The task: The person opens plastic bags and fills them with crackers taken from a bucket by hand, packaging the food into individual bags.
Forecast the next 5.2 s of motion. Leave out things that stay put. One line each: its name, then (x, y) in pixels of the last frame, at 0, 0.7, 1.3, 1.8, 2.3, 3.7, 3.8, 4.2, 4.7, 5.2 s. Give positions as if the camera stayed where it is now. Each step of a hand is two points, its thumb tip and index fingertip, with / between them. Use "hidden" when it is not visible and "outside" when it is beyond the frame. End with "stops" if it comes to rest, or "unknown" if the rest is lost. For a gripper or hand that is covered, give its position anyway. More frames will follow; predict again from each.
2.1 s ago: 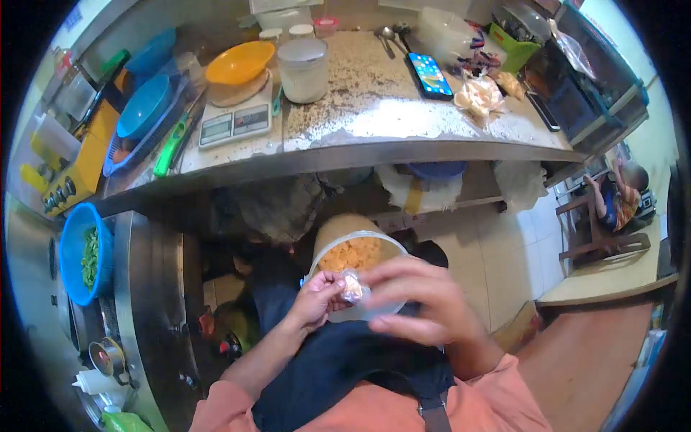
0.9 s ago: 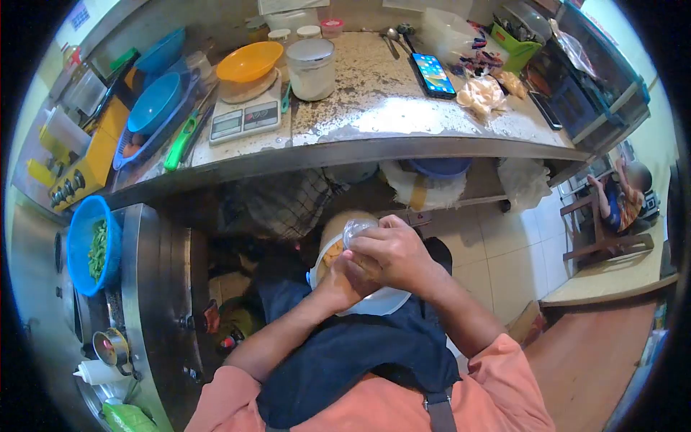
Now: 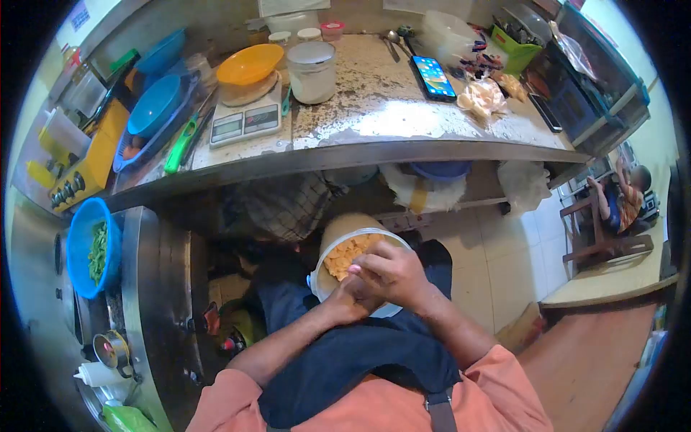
clear plastic bag of crackers: hidden (342, 300) (342, 270) (333, 248) (382, 276) (362, 243) (368, 246) (370, 278) (367, 286) (360, 285)
left hand: (381, 297)/(385, 281) (360, 302)/(371, 292) (374, 300)/(369, 270) (363, 268)/(370, 245) (378, 298)/(367, 306) (366, 268)/(365, 278) (369, 272)/(363, 279) (369, 284)/(367, 283) (369, 295)/(365, 289) (354, 281)/(354, 274)
right hand: (354, 273)/(361, 264) (378, 274)/(361, 249) (366, 261)/(366, 258) (355, 268)/(355, 264) (382, 285)/(378, 305) (371, 295)/(372, 285) (378, 294)/(379, 287) (376, 289)/(381, 279) (370, 298)/(374, 285) (366, 293)/(366, 276)

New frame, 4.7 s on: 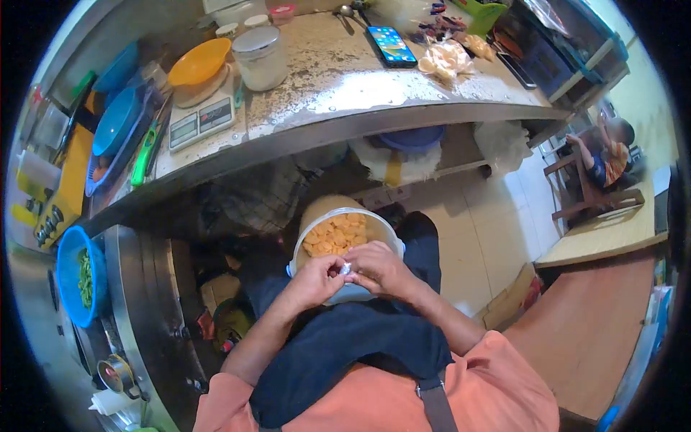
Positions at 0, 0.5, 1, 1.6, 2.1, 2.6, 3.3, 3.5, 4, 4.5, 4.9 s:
clear plastic bag of crackers: (345, 269) (339, 269) (336, 277) (330, 283) (322, 264) (327, 258) (311, 268) (313, 271) (315, 271) (318, 268) (323, 261)
left hand: (349, 278)/(345, 272) (332, 266)/(332, 258) (320, 293)/(321, 287) (320, 290)/(321, 288) (311, 280)/(306, 268) (309, 273)/(301, 272) (304, 266)/(297, 267) (307, 266)/(298, 270) (309, 260)/(304, 270) (310, 258)/(310, 270) (313, 252)/(317, 261)
right hand: (350, 281)/(352, 267) (346, 276)/(344, 259) (353, 281)/(352, 274) (341, 279)/(332, 273) (335, 238)/(334, 231) (338, 249)/(337, 243) (335, 256)/(325, 241) (329, 258)/(317, 236) (337, 268)/(330, 251) (341, 268)/(343, 258) (354, 245)/(350, 240)

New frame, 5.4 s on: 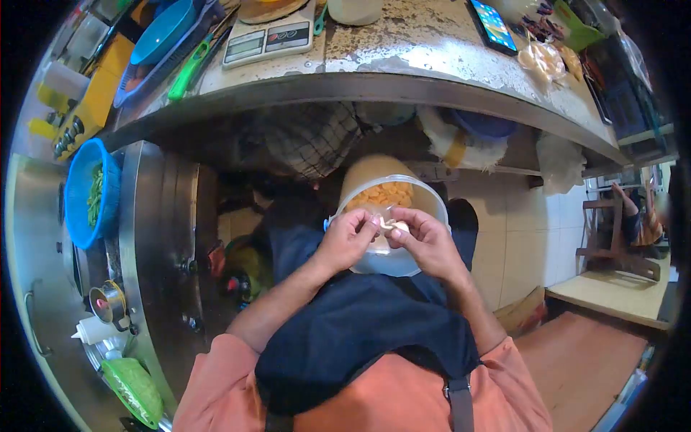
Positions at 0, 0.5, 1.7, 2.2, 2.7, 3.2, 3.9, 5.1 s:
clear plastic bag of crackers: (379, 229) (383, 227) (368, 256) (380, 192) (369, 178) (375, 177) (398, 223) (399, 265)
left hand: (378, 221)/(375, 230) (378, 224)/(373, 233) (397, 220)/(407, 216) (367, 249)/(376, 244) (398, 221)/(414, 213) (405, 216)/(423, 228) (403, 219)/(397, 213) (405, 231)/(409, 223)
right hand: (394, 229)/(392, 215) (397, 240)/(400, 215) (399, 247)/(370, 206) (425, 204)/(422, 198) (380, 234)/(384, 233) (410, 225)/(401, 233) (408, 233)/(416, 222) (420, 216)/(405, 222)

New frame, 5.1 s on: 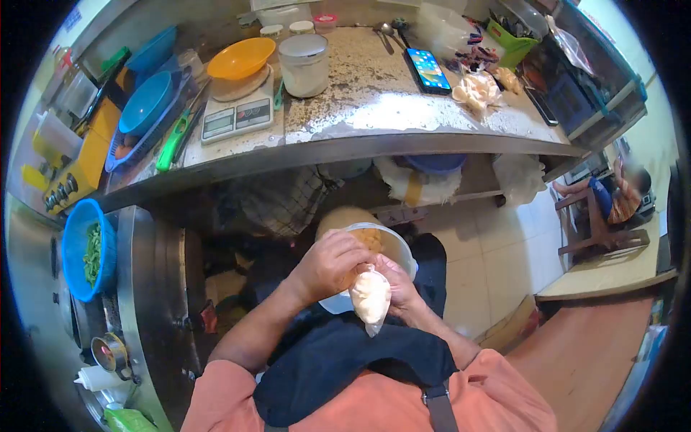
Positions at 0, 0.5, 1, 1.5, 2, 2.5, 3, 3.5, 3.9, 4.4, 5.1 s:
clear plastic bag of crackers: (370, 298) (373, 298) (379, 298) (372, 292) (373, 303) (513, 104) (526, 97) stops
left hand: (365, 267)/(367, 259) (369, 269)/(368, 262) (373, 277)/(369, 269) (367, 272)/(363, 265) (362, 282)/(357, 275) (331, 262)/(328, 253) (326, 291)/(308, 261) (313, 286)/(304, 260) (313, 286)/(306, 260) (313, 284)/(305, 260) (313, 284)/(298, 258)
right hand: (378, 253)/(367, 260) (378, 262)/(374, 267) (379, 278)/(374, 278) (375, 270)/(372, 267) (371, 278)/(369, 285) (514, 116)/(519, 112) (376, 270)/(374, 260) (354, 248)/(352, 235) (354, 241)/(354, 238) (431, 372)/(425, 374) (357, 292)/(358, 288)

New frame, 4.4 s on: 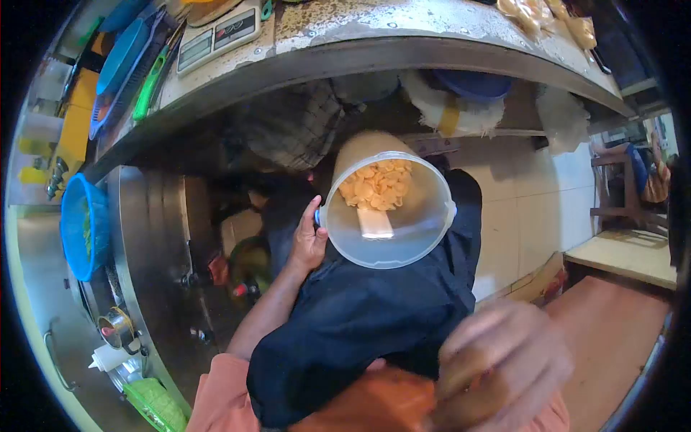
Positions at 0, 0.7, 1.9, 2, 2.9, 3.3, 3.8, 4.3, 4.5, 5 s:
empty clear plastic bag: hidden (369, 222) (387, 250) (388, 250) (380, 249) (384, 249) (383, 243) (339, 246) (327, 252) (330, 254)
left hand: (326, 230)/(317, 199) (325, 230)/(308, 197) (372, 259)/(380, 249) (371, 261)/(377, 254) (374, 260)/(373, 248) (376, 256)/(376, 246) (374, 251)/(371, 243) (329, 258)/(322, 241) (323, 263)/(315, 243) (322, 254)/(320, 245)
right hand: (466, 428)/(456, 425) (380, 235)/(382, 230) (389, 250)/(391, 248) (395, 242)/(395, 238) (389, 251)/(391, 244) (388, 254)/(395, 247) (396, 232)/(394, 235) (389, 177)/(391, 173) (388, 171)/(393, 168) (377, 186)/(383, 187)

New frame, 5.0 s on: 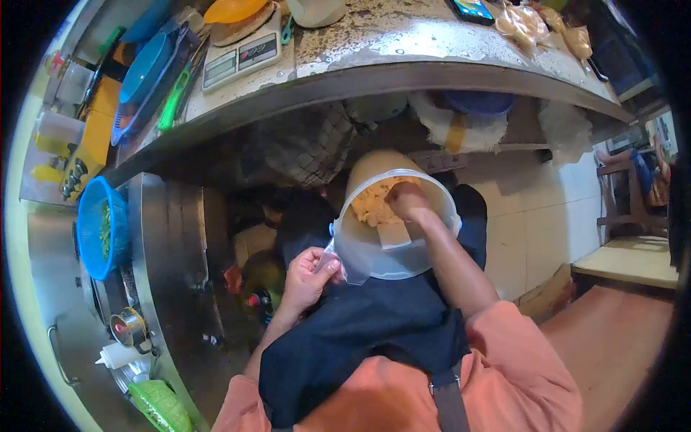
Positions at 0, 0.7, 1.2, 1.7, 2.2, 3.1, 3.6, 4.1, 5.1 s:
empty clear plastic bag: (343, 262) (374, 260) (378, 237) (375, 247) (377, 238) (379, 246) (376, 241) (369, 256) (383, 233)
left hand: (337, 262)/(334, 254) (354, 249)/(357, 259) (360, 250)/(362, 228) (360, 249)/(362, 250) (350, 243)/(338, 241) (370, 258)/(365, 254) (350, 244)/(357, 251) (357, 264)/(347, 261) (371, 229)/(375, 221)
right hand: (388, 201)/(393, 202) (388, 295)/(375, 238) (396, 228)/(397, 237) (383, 247)/(389, 222) (393, 249)/(407, 245) (380, 261)/(386, 250) (392, 251)/(396, 239) (384, 219)/(387, 195) (401, 232)/(398, 198)

